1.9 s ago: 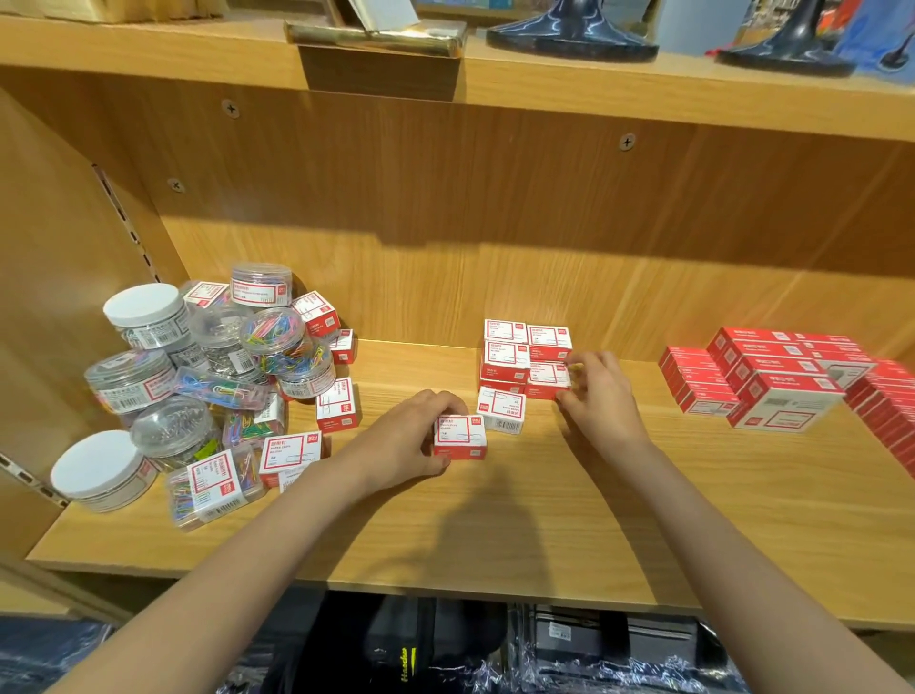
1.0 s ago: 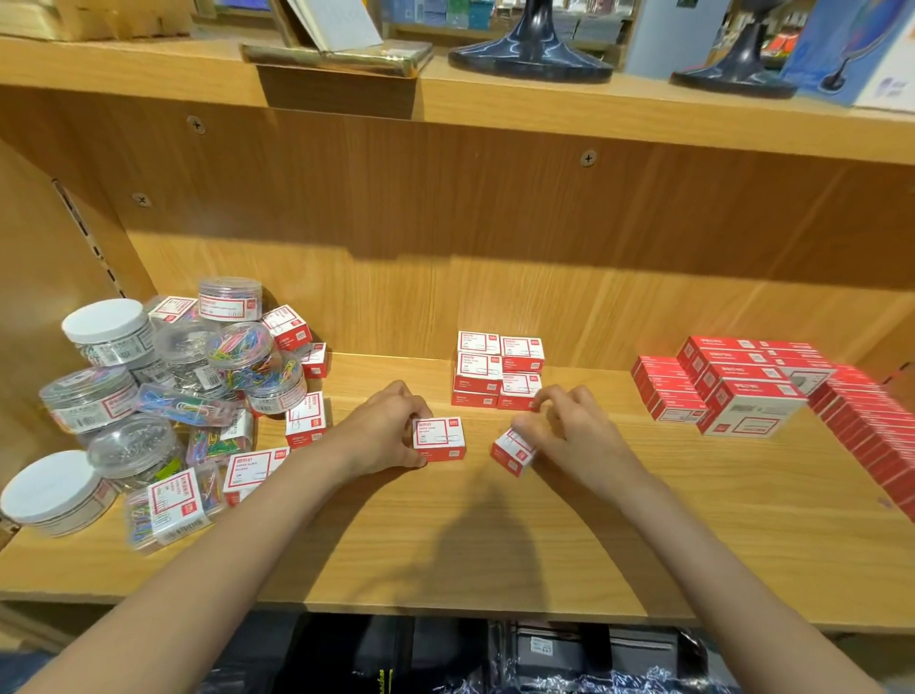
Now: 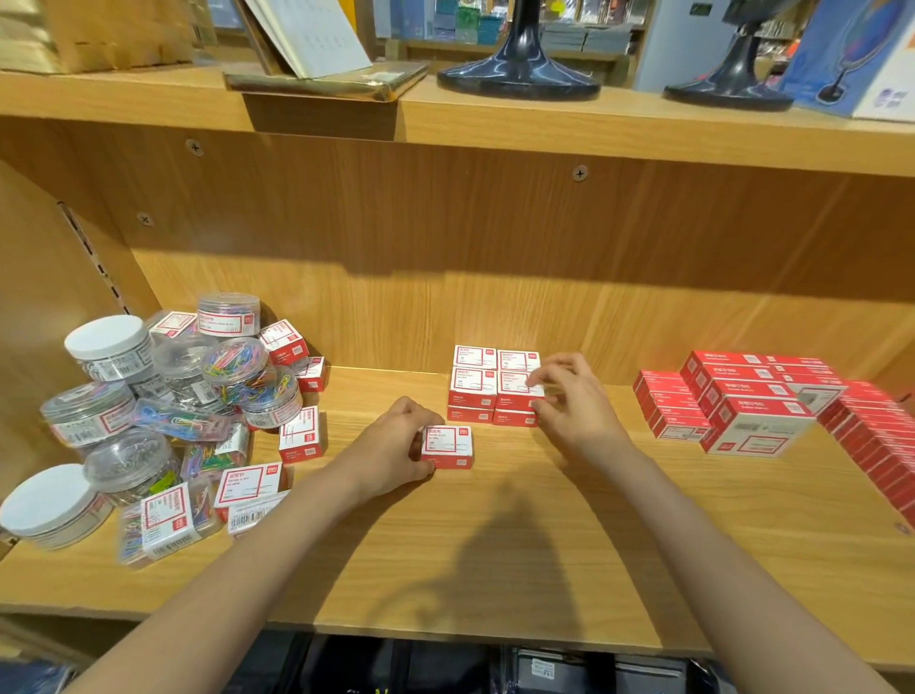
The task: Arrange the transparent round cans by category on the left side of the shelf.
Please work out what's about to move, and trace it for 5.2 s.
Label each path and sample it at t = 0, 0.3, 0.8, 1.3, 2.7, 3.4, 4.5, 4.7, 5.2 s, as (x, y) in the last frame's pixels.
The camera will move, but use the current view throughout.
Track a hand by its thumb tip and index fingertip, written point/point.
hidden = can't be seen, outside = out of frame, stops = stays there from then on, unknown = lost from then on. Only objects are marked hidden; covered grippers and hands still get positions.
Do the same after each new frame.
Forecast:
small red and white box: (448, 446) (458, 443) (466, 427) (464, 437) stops
small red and white box: (300, 434) (300, 434) (300, 434) (300, 435) (476, 415) stops
small red and white box: (247, 486) (247, 486) (247, 486) (247, 486) (247, 486) (247, 486) (247, 486) (247, 486) (329, 455)
small red and white box: (254, 514) (254, 514) (254, 514) (254, 514) (343, 469) hidden (351, 469) stops
clear round can of pastel paper clips: (236, 368) (236, 368) (236, 368) (236, 368) (236, 368) (236, 368) (329, 373) (322, 391) (341, 354)
clear round can with yellow label: (270, 401) (270, 401) (270, 401) (270, 401) (270, 401) (270, 401) (297, 408) (301, 416) (326, 382)
left hand: (437, 462)/(451, 421) (442, 459)/(444, 394) (450, 442)/(450, 402) (303, 433)/(308, 413) (369, 481)/(378, 421) (406, 426)/(415, 399) (297, 409)/(287, 408) (297, 435)/(299, 426) (318, 462)/(321, 429)
right hand: (539, 398)/(529, 383) (504, 447)/(497, 428) (501, 441)/(483, 412) (352, 456)/(325, 411) (489, 438)/(477, 413) (474, 418)/(477, 390) (315, 403)/(322, 354) (321, 431)/(307, 375) (343, 385)/(342, 334)

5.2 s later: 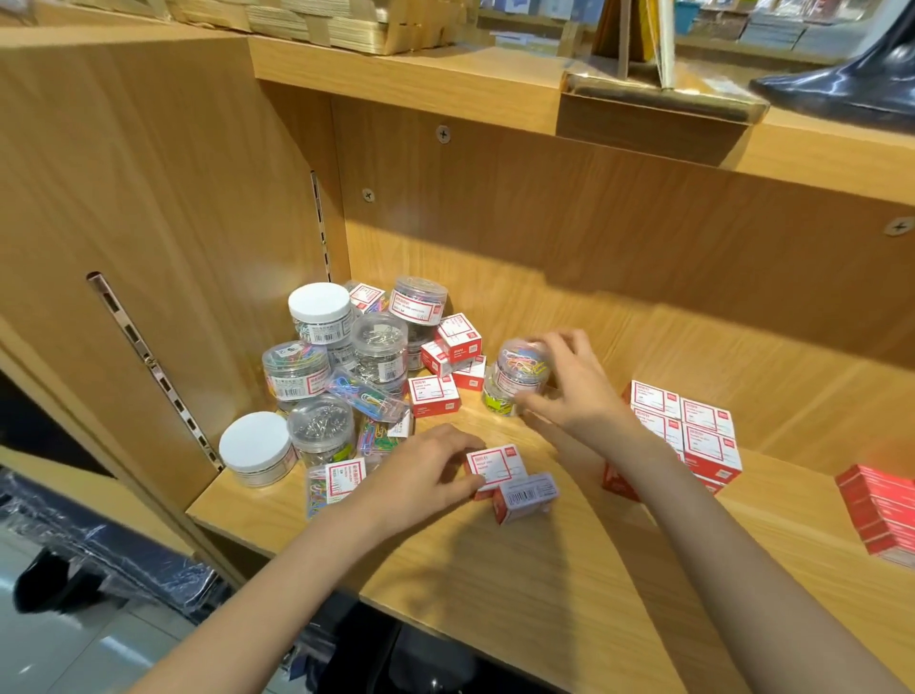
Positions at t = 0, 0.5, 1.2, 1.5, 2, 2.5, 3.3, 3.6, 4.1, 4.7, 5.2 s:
small red and white box: (619, 484) (619, 484) (619, 484) (619, 484) (619, 484) (619, 484) (619, 484) (619, 484) (619, 484) (633, 491) (639, 492)
small red and white box: (495, 468) (506, 453) (492, 466) (492, 471) (495, 475) (494, 488) (511, 506) (571, 548) (713, 520) (707, 513) (715, 511)
small red and white box: (525, 497) (554, 475) (556, 511) (556, 488) (563, 525) (564, 505) (550, 486) (588, 520) (731, 494) (723, 484) (728, 486)
left hand: (486, 473)/(488, 438) (474, 470)/(484, 436) (491, 489)/(500, 434) (475, 482)/(490, 440) (493, 501)/(482, 458) (487, 512)/(484, 470) (509, 520)/(488, 487) (547, 542)/(543, 519) (638, 495)/(625, 425) (645, 491)/(654, 416) (645, 501)/(640, 394)
right hand: (517, 397)/(523, 343) (553, 487)/(554, 465) (534, 527)/(550, 481) (536, 510)/(570, 472) (542, 550)/(552, 473) (556, 525)/(582, 491) (540, 507)/(566, 492) (576, 560)/(604, 522) (712, 530)/(736, 488) (702, 512)/(734, 441) (684, 513)/(743, 419)

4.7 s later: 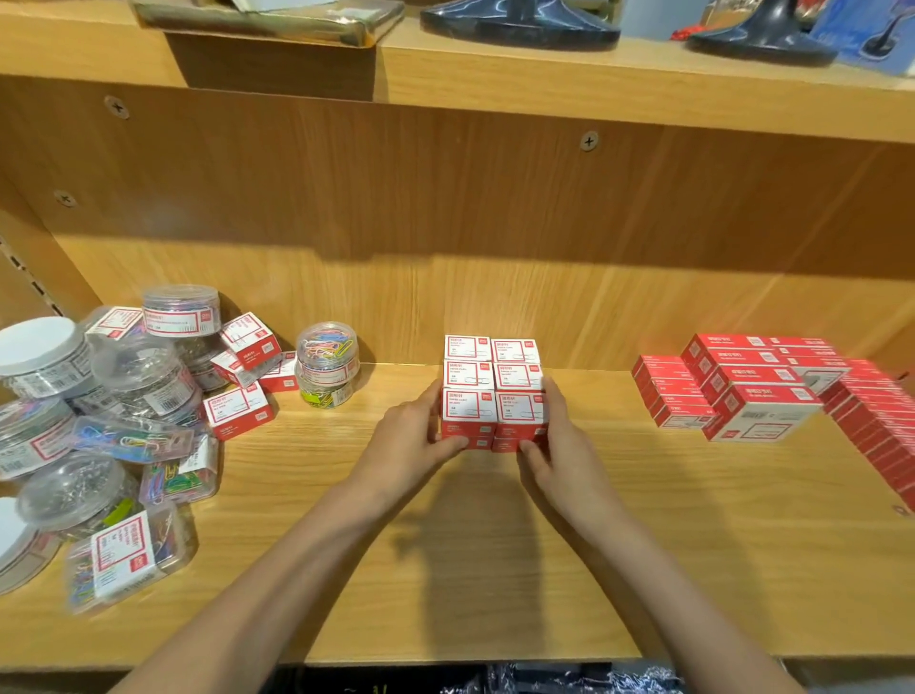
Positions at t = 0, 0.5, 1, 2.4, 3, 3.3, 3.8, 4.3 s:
small red and white box: (469, 441) (474, 439) (492, 439) hidden hidden hidden (499, 445) (499, 445)
small red and white box: (519, 376) (520, 376) (537, 376) (548, 378) stops
small red and white box: (469, 411) (475, 412) (493, 412) stops
small red and white box: (516, 442) (523, 439) (543, 441) (549, 446) stops
small red and white box: (520, 412) (525, 413) (546, 414) stops
small red and white box: (250, 339) (250, 339) (250, 339) (266, 363) (414, 421) (373, 432) (431, 367) (443, 354)
small red and white box: (232, 368) (232, 368) (232, 368) (243, 395) (370, 459) (371, 458) (430, 393) (441, 380)
block of small red and white boxes: (492, 366) (496, 366) (513, 366) stops
left hand: (469, 439)/(463, 366) (473, 448)/(453, 348) (495, 447)/(468, 347) (164, 455)/(184, 433) (380, 498)/(348, 452) (361, 471)/(356, 425) (414, 397)/(407, 362) (432, 380)/(427, 351)
right hand: (520, 441)/(531, 368) (508, 447)/(531, 346) (530, 452)/(544, 347) (241, 405)/(254, 351) (411, 449)/(397, 412) (389, 455)/(359, 420) (483, 379)/(479, 344) (487, 378)/(479, 352)

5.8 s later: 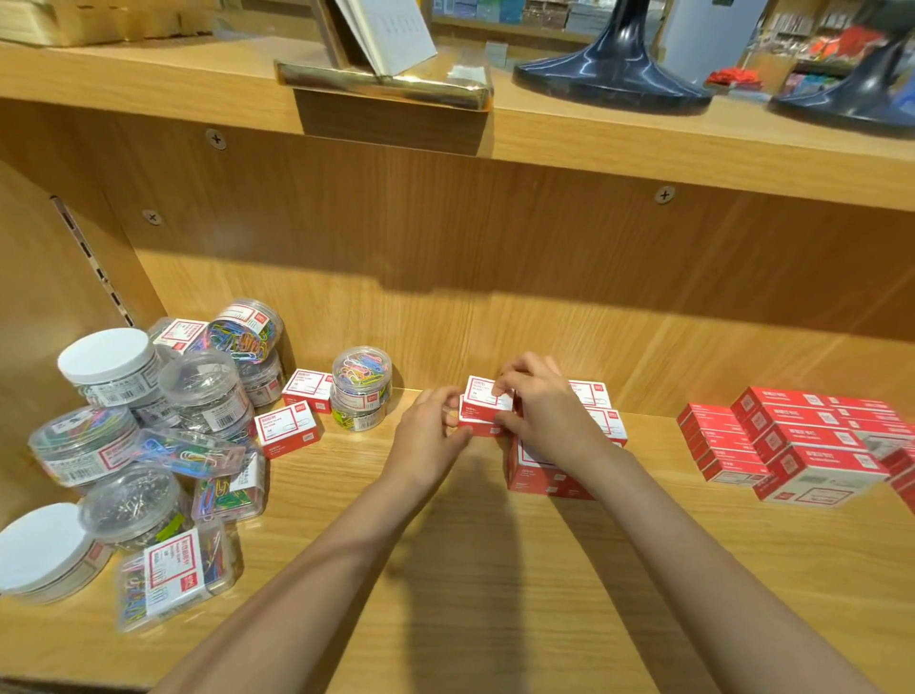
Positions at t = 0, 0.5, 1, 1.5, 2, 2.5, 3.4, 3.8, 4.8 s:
small red and white box: (486, 399) (494, 387) (507, 389) stops
small red and white box: (480, 425) (491, 413) (500, 416) (500, 416) (500, 416) (500, 416) (500, 416) (500, 416) hidden
small red and white box: (309, 389) (309, 389) (309, 389) (309, 389) (309, 389) (309, 389) (287, 387) (334, 449) (510, 419)
small red and white box: (287, 429) (287, 429) (287, 429) (287, 429) (287, 429) (287, 429) (316, 472) (328, 484) (506, 446)
left hand: (467, 427)/(467, 388) (479, 409)/(471, 384) (484, 439)/(484, 408) (514, 457)/(526, 408) (501, 442)/(496, 393) (436, 442)/(441, 403) (290, 502)/(306, 480) (313, 490)/(301, 417) (491, 438)/(484, 405)
right hand: (499, 417)/(496, 395) (575, 407)/(550, 383) (588, 422)/(587, 397) (599, 421)/(590, 394) (604, 421)/(597, 386) (582, 391)/(557, 364) (300, 380)/(293, 364) (361, 459)/(348, 442) (566, 471)/(578, 408)

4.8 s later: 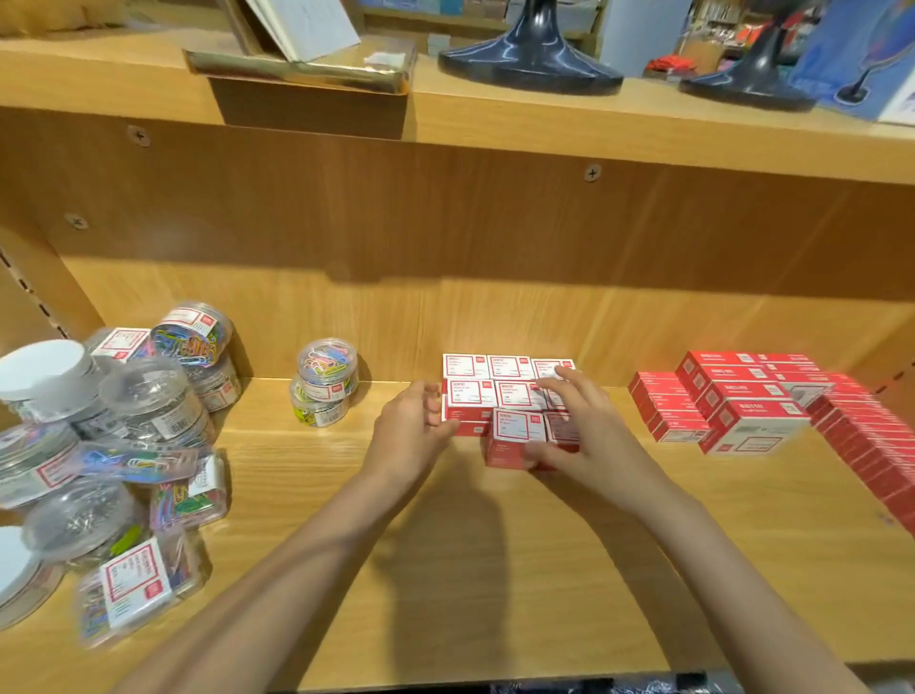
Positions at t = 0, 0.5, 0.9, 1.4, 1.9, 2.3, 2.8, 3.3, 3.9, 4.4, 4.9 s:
clear round can of pastel paper clips: (327, 366) (327, 366) (327, 366) (309, 371) (318, 373) (293, 373) stops
clear round can with yellow label: (320, 405) (320, 405) (320, 405) (314, 403) (340, 404) stops
clear round can of bright paper clips: (190, 333) (190, 333) (190, 333) (190, 333) (190, 333) (178, 342) (303, 317) (300, 459) stops
clear round can of silver clips: (213, 384) (213, 384) (213, 384) (213, 384) (213, 384) (213, 384) (213, 384) (213, 384) (237, 398) (229, 407) (229, 407)
clear round can of silver clips: (153, 401) (153, 401) (153, 401) (153, 401) (153, 401) (153, 401) (153, 401) (153, 401) (153, 401) (148, 403) (250, 354)
left hand: (453, 420)/(444, 389) (462, 422)/(456, 365) (418, 408)/(411, 359) (176, 452)/(184, 416) (129, 467)/(136, 437) (115, 481)/(125, 442) (115, 459)/(137, 424) (131, 440)/(143, 390) (128, 451)/(141, 401) (69, 482)/(62, 445) (60, 487)/(69, 455)
right hand: (525, 443)/(532, 383) (526, 451)/(519, 382) (499, 447)/(494, 377) (296, 426)/(307, 351) (317, 415)/(330, 352) (230, 362)/(151, 305) (278, 351)/(300, 284) (259, 461)/(252, 399) (246, 406)/(242, 380) (128, 442)/(117, 376) (255, 403)/(240, 323)

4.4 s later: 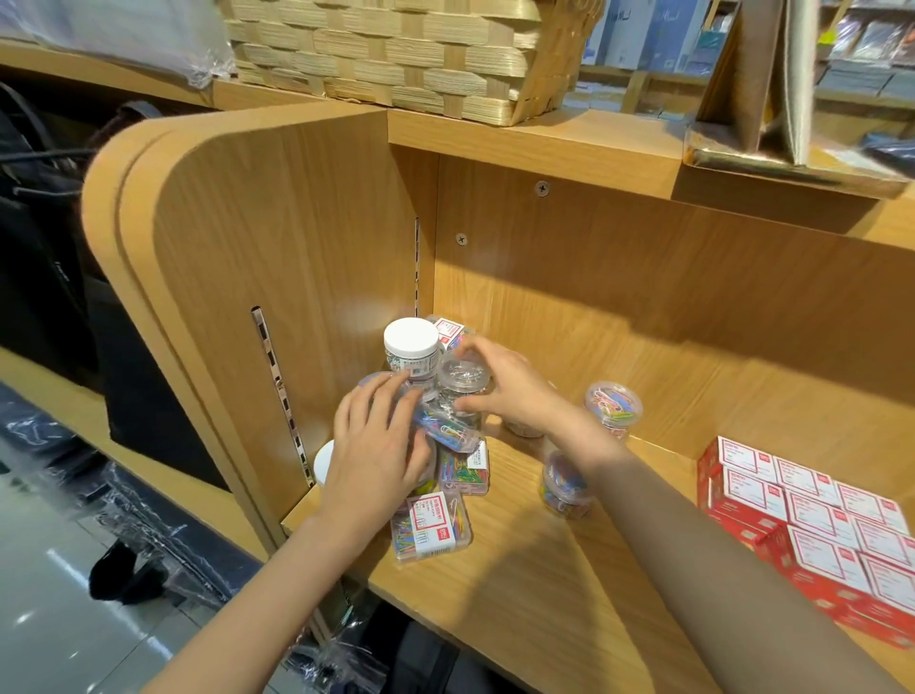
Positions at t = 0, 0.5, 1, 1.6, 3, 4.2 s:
clear round can of silver clips: (463, 384) (542, 371) (545, 363) stops
clear rectangular paper clip case: (449, 335) (449, 335) (447, 337) (506, 360) (683, 501) (683, 501)
clear rectangular paper clip case with red label: (430, 524) (430, 524) (430, 524) (430, 524) (430, 524) (663, 480)
left hand: (420, 424)/(413, 395) (413, 425)/(412, 403) (409, 429)/(411, 401) (430, 426)/(418, 404) (429, 445)/(436, 426) (520, 482)/(528, 465)
right hand: (448, 409)/(451, 357) (532, 413)/(543, 343) (446, 363)/(445, 314) (515, 376)/(520, 350) (539, 494)/(552, 470) (649, 543)/(677, 474)

